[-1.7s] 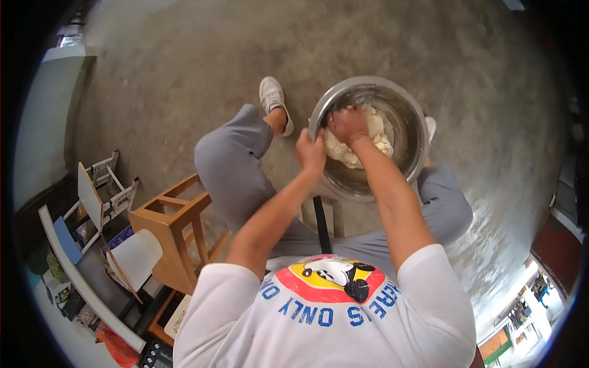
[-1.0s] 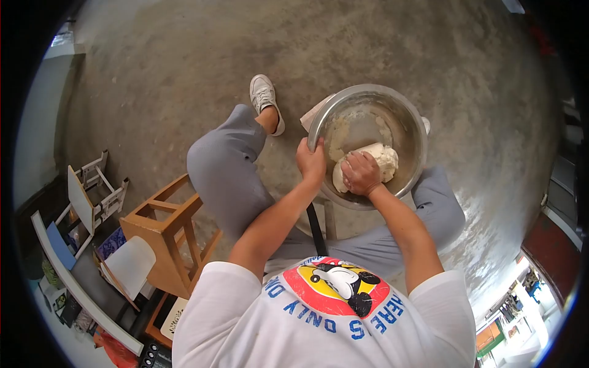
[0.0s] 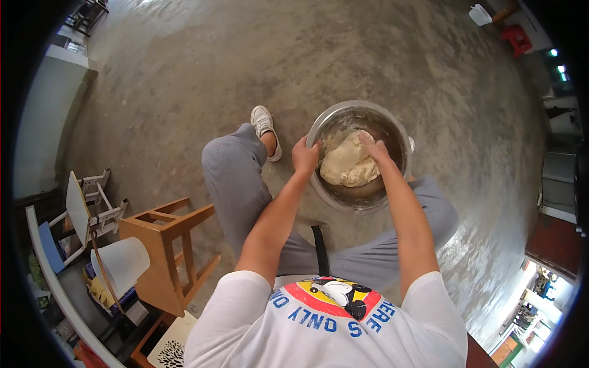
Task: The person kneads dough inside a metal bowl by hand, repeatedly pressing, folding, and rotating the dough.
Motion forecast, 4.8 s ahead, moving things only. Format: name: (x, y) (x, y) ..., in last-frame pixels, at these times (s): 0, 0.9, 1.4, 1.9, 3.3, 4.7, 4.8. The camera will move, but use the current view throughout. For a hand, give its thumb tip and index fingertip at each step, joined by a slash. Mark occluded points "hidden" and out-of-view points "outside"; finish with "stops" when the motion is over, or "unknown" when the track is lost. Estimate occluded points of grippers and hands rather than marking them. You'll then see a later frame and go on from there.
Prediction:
pale lump of dough: (350, 161) (348, 162) (352, 160) (354, 139) (362, 164) (367, 157) (367, 152)
right hand: (358, 136)/(366, 136) (354, 149)/(367, 134) (330, 168)/(335, 154) (323, 126)/(331, 122) (343, 163)/(347, 159) (335, 165)/(339, 158) (331, 154)/(336, 150)

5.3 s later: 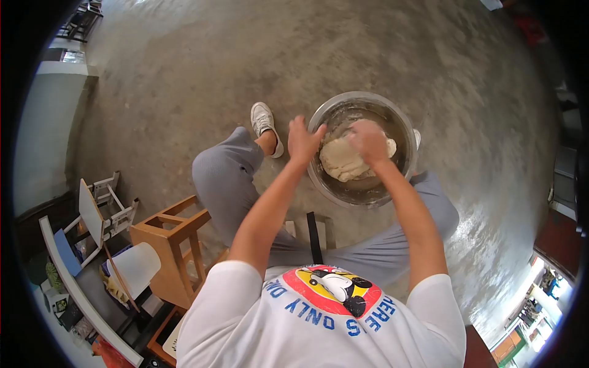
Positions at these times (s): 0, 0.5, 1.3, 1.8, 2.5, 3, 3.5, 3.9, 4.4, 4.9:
pale lump of dough: (352, 158) (351, 169) (346, 174) (340, 161) (346, 153) (343, 145) (353, 169) (343, 175) (347, 155) (344, 171)
left hand: (322, 127)/(304, 119) (314, 155)/(306, 153) (315, 152)/(307, 148) (314, 154)/(309, 155) (316, 152)/(308, 150) (318, 153)/(309, 152) (316, 150)/(307, 150) stops
right hand: (348, 136)/(353, 128) (352, 146)/(364, 136) (353, 164)/(363, 143) (334, 160)/(348, 137) (359, 154)/(380, 142) (345, 154)/(347, 155) (368, 167)/(370, 146) (338, 184)/(343, 161) (326, 155)/(331, 137) (335, 157)/(343, 146)

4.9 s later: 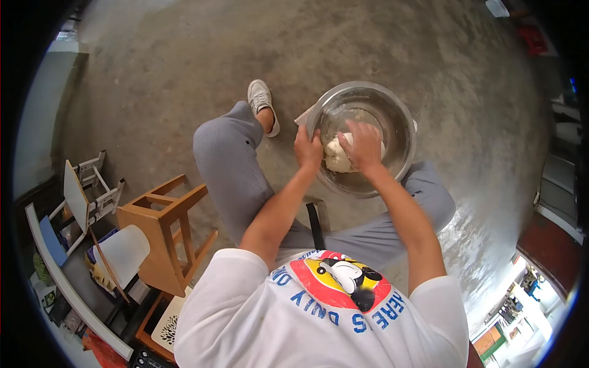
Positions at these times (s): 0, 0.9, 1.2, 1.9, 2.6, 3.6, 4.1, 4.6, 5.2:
pale lump of dough: (348, 153) (351, 139) (360, 165) (357, 136) (361, 157) (348, 155) (348, 139) (354, 155) (358, 138)
right hand: (340, 138)/(348, 128) (325, 121)/(335, 114) (352, 167)/(355, 151) (333, 116)/(339, 113) (340, 159)/(342, 147) (335, 156)/(335, 138) (338, 121)/(338, 121) (335, 150)/(340, 135) (327, 128)/(332, 115)

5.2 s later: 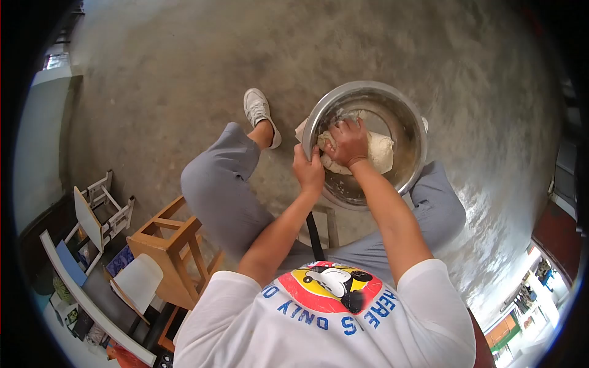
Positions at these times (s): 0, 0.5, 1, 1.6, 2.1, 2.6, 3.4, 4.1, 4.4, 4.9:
pale lump of dough: (362, 152) (355, 149) (353, 151) (353, 170) (357, 159) (354, 146) (364, 144) (357, 151) (347, 173) (353, 175)
large metal bowl: (364, 145) (362, 146) (362, 146) (363, 148) (366, 147) (366, 146) (368, 146) (367, 155) (362, 162) (361, 152)
left hand: (314, 146)/(309, 146) (315, 143)/(306, 140) (315, 144)/(305, 139) (314, 144)/(305, 137) (316, 145)/(309, 143) (318, 143)/(309, 142) (319, 145)/(312, 143) (330, 124)/(312, 112) (324, 130)/(316, 125) (313, 148)/(307, 141)
right hand: (327, 143)/(332, 127) (368, 155)/(382, 136) (361, 160)/(369, 146) (368, 164)/(376, 142) (342, 169)/(345, 150) (326, 121)/(338, 115) (334, 128)/(342, 120) (362, 128)/(374, 124) (349, 170)/(365, 144) (360, 185)/(372, 161)

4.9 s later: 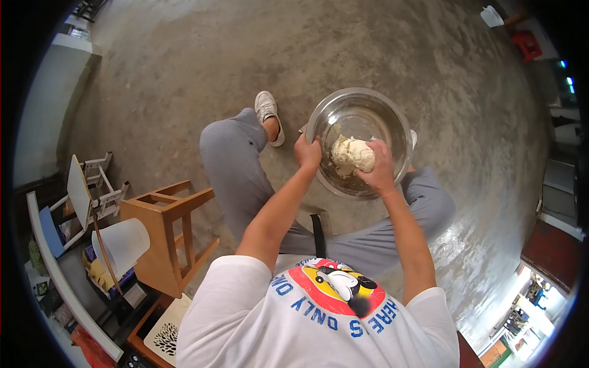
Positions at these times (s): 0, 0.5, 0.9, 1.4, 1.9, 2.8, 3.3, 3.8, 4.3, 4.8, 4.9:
pale lump of dough: (352, 155) (346, 137) (349, 130) (350, 162) (354, 140) (355, 155) (352, 141) (355, 162) (356, 148) (357, 161) (357, 163)
right hand: (359, 165)/(370, 143) (336, 140)/(339, 125) (333, 115)/(338, 107) (344, 164)/(351, 146) (329, 143)/(333, 134) (341, 154)/(346, 142) (339, 116)/(346, 120) (354, 160)/(355, 148) (357, 122)/(359, 128) (333, 155)/(335, 146) (335, 160)/(338, 146)

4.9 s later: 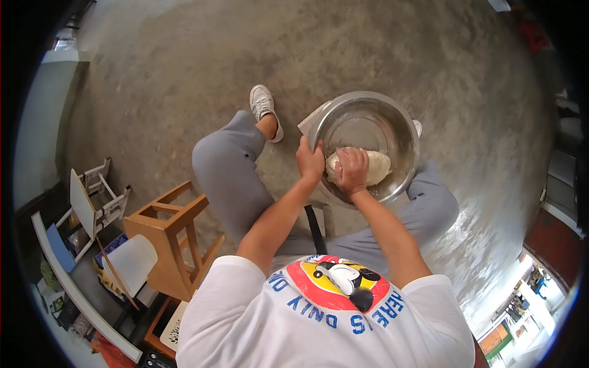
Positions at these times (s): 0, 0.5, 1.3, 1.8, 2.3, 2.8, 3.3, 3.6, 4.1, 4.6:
pale lump of dough: (359, 167) (363, 158) (354, 165) (358, 169) (362, 170) (362, 146) (357, 170) (359, 171) (356, 151) (351, 170)
left hand: (319, 140)/(311, 142) (322, 138)/(315, 137) (323, 139)/(313, 136) (323, 139)/(314, 136) (325, 134)/(317, 131) (327, 133)/(319, 134) (323, 130)/(314, 130) (322, 125)/(312, 128) (319, 134)/(311, 136) (315, 132)/(308, 130)
right hand: (336, 163)/(338, 149) (331, 135)/(341, 120) (362, 181)/(374, 164) (374, 163)/(366, 155) (360, 186)/(356, 170) (330, 143)/(335, 137) (339, 158)/(346, 155) (343, 175)/(345, 166) (329, 125)/(334, 124) (339, 164)/(342, 152)

